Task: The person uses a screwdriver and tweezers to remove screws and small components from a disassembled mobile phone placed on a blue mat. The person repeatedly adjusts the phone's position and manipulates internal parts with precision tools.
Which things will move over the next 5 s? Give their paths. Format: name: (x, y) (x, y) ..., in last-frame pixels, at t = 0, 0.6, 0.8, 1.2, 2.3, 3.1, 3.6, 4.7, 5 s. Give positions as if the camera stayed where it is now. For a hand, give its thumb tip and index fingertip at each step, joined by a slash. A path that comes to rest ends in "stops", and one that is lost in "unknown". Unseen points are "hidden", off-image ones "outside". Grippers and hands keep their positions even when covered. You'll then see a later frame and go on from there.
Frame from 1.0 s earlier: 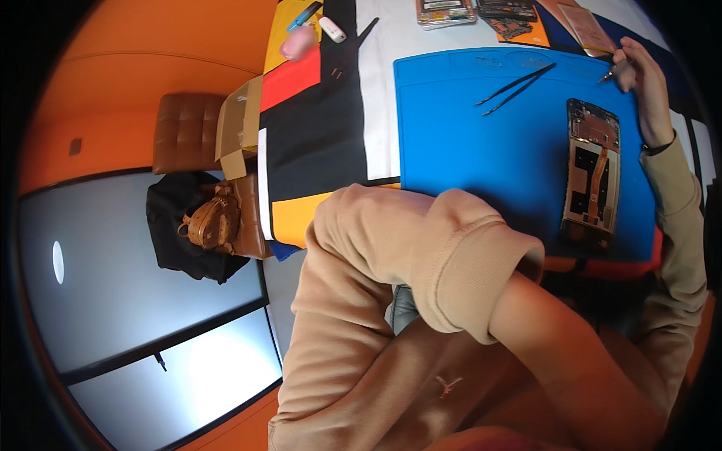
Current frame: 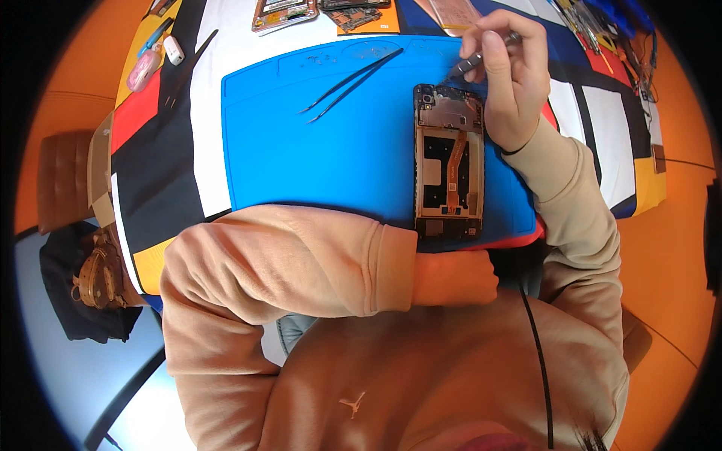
slim metal precision screwdriver: (483, 56) (475, 48) (473, 45) (473, 40) (483, 26) (499, 47) (484, 55) (474, 54) (475, 57)
left hand: (462, 289)/(459, 285) (462, 279)/(453, 276) (463, 278)/(453, 275) (466, 277)/(456, 271) (466, 273)/(457, 268) (466, 268)/(454, 266) stops
right hand: (490, 41)/(481, 22) (449, 37)/(470, 19) (454, 44)/(469, 24) (458, 40)/(472, 22) (460, 18)/outside (502, 6)/(459, 14) (453, 23)/(451, 30) (457, 44)/(481, 35) (457, 47)/(483, 41)

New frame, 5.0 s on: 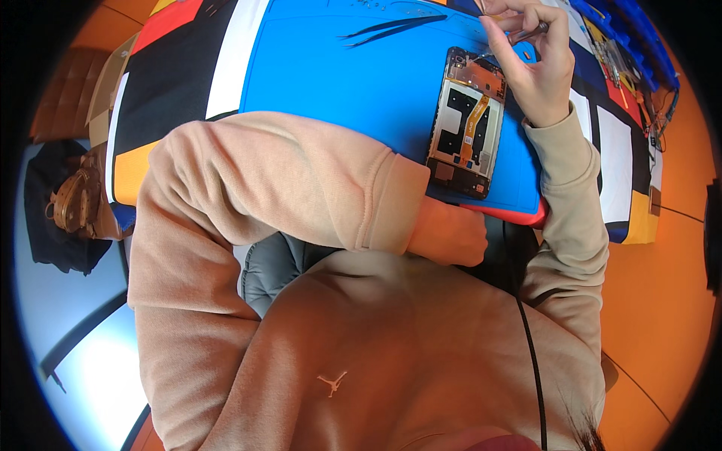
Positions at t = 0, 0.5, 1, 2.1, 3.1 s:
slim metal precision screwdriver: (511, 41) (514, 40) (515, 43) (525, 34) (514, 38)
right hand: (496, 30)/(522, 28) (498, 31)/(526, 30) (504, 38)/(529, 33) (500, 25)/(531, 15) (490, 31)/(514, 11)

